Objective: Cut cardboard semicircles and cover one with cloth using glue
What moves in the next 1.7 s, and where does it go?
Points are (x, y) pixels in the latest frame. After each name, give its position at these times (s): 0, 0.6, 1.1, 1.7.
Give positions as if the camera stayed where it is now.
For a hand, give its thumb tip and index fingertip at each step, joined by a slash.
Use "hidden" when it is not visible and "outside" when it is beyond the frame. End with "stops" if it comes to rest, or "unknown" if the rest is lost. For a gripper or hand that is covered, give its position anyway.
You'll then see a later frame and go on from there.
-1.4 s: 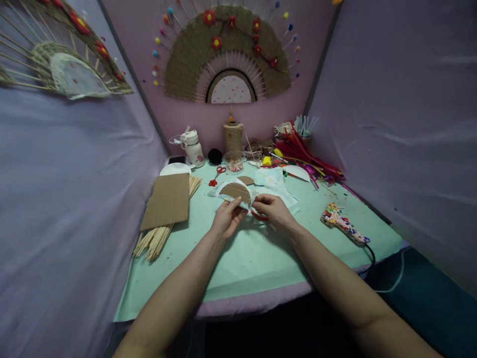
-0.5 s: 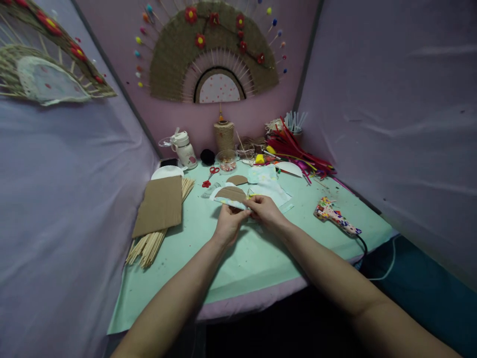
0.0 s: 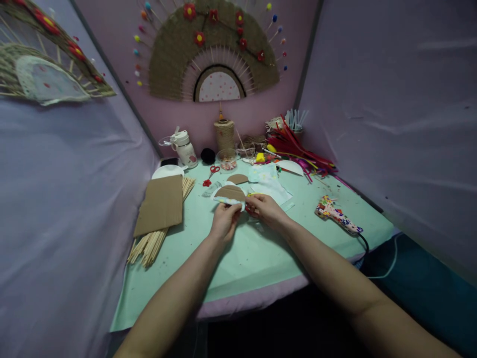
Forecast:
cardboard semicircle with cloth cover: (230, 194) (222, 190) stops
colorful patterned glue gun: (335, 213) (335, 213) (338, 211) (313, 211)
left hand: (244, 203)/(236, 201) (230, 193)/(228, 193) stops
right hand: (243, 198)/(250, 206) (273, 197)/(273, 195) (322, 216)/(335, 204) (303, 217)/(298, 217)

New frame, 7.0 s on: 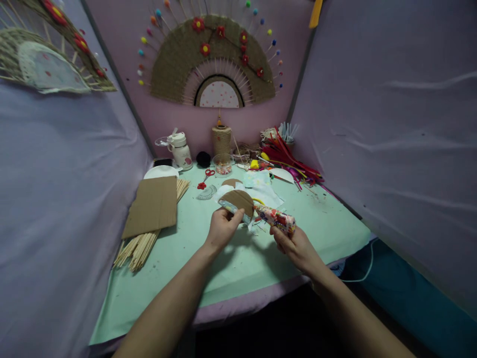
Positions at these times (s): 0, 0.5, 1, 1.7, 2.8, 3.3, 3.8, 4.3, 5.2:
cardboard semicircle with cloth cover: (237, 202) (227, 195) (223, 194) (231, 196) (226, 197) (225, 198) (223, 197) (224, 197) (231, 199)
colorful patterned glue gun: (277, 221) (294, 212) (314, 217) stops
left hand: (243, 210)/(243, 216) (235, 200)/(234, 201) (228, 199)/(226, 194) (236, 202)/(234, 197) (235, 200)/(232, 192) (235, 200)/(232, 194) (233, 199)/(229, 194) (232, 199)/(230, 196) (240, 203)/(238, 199)
right hand: (271, 227)/(272, 235) (289, 215)/(292, 217) (308, 211)/(313, 203) (245, 191)/(241, 193) (249, 194)/(245, 202) (250, 194)/(245, 205) (242, 199)/(243, 207) (248, 195)/(243, 206) (248, 198)/(251, 209)

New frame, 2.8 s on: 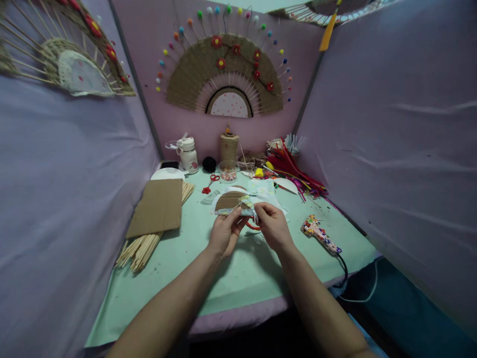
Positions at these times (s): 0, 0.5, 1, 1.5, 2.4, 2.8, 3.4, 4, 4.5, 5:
cardboard semicircle with cloth cover: (233, 203) (232, 204) (230, 203) (231, 203) (238, 205) (238, 206) (241, 207) (236, 202) (237, 220) (230, 221)
left hand: (242, 206)/(239, 199) (242, 207)/(239, 201) (240, 206)/(236, 200) (239, 206)/(236, 202) (247, 210)/(245, 206) (249, 212)/(248, 207) (251, 213)/(249, 208) (243, 207)/(243, 205) (226, 199)/(237, 208) (239, 211)/(237, 208)
right hand: (256, 202)/(251, 209) (257, 202)/(251, 212) (249, 207)/(248, 214) (255, 202)/(249, 213) (255, 206)/(257, 217) (254, 205)/(256, 214) (258, 202)/(260, 216) (252, 204)/(256, 216) (251, 209)/(257, 217) (254, 213)/(254, 213)

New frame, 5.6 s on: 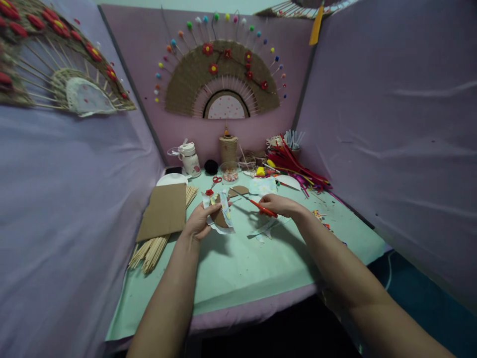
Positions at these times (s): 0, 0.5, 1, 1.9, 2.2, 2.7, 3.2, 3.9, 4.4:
cardboard semicircle with cloth cover: (219, 215) (220, 217) (220, 217) (224, 217) (223, 220) (230, 230) (230, 233) (229, 225) (230, 227)
large scissors with red and yellow handles: (257, 205) (270, 211) (276, 213) (273, 207) (272, 211) (275, 215) (277, 217) (270, 202) (272, 210)
left hand: (224, 203)/(224, 198) (225, 205)/(228, 198) (225, 205)/(227, 198) (229, 207)/(232, 201) (229, 209)/(230, 197) (237, 221)/(240, 204) (239, 224)/(243, 208) (235, 218)/(237, 203) (238, 219)/(240, 206)
right hand: (256, 208)/(262, 213) (269, 222)/(275, 211) (272, 226)/(281, 213) (269, 219)/(276, 208) (271, 223)/(275, 209) (274, 227)/(280, 211) (280, 224)/(287, 218) (265, 212)/(274, 203) (271, 219)/(276, 206)

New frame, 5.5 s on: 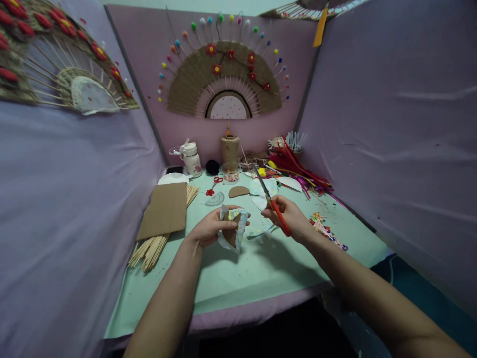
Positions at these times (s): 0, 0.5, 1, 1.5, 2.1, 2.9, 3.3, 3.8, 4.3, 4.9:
cardboard semicircle with cloth cover: (233, 230) (234, 235) (234, 239) (229, 196) (226, 194) (246, 208) (247, 212) (247, 209) (237, 197) (227, 197)
large scissors with red and yellow handles: (271, 202) (258, 204) (250, 211) (258, 204) (268, 210) (277, 220) (278, 222) (278, 221) (285, 209) (250, 215)
left hand: (238, 225)/(242, 210) (243, 230)/(247, 214) (243, 229)/(245, 210) (244, 208)/(245, 208) (236, 207)/(237, 206) (247, 229)/(247, 221) (247, 233)/(250, 225) (248, 228)/(249, 223) (239, 214)/(239, 205) (236, 208)/(232, 205)
right hand: (260, 211)/(271, 208) (246, 218)/(257, 210) (244, 222)/(254, 215) (241, 205)/(247, 208) (267, 219)/(271, 207) (279, 225)/(282, 215) (281, 227)/(283, 218) (280, 227)/(287, 225) (280, 217)/(292, 210) (251, 216)/(256, 213)

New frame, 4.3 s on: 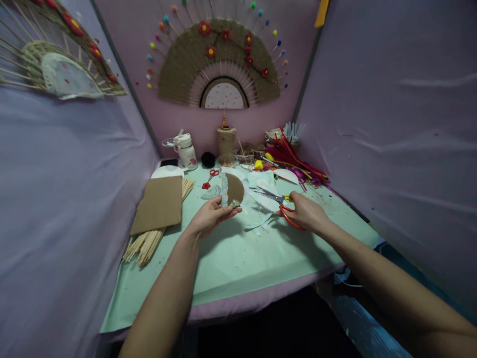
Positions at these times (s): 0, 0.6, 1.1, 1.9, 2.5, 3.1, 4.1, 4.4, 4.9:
cardboard semicircle with cloth cover: (233, 190) (224, 189) (234, 193) (228, 191) (219, 192) (241, 221) (241, 221) (243, 220) (237, 199)
large scissors with red and yellow handles: (282, 201) (247, 208) (254, 215) (247, 206) (257, 191) (244, 208) (272, 217) (275, 227) (276, 229)
left hand: (235, 207)/(236, 198) (233, 201)/(229, 198) (240, 208)/(238, 202) (224, 200)/(215, 191) (214, 201)/(207, 194) (222, 201)/(220, 202) (219, 209)/(219, 199) (240, 221)/(235, 216) (235, 202)/(235, 202)
right hand: (277, 209)/(289, 202) (248, 209)/(253, 205) (238, 204)/(239, 200) (249, 210)/(252, 206) (255, 198)/(263, 195) (246, 212)/(248, 204) (273, 226)/(280, 219) (276, 235)/(282, 229) (279, 240)/(282, 227)

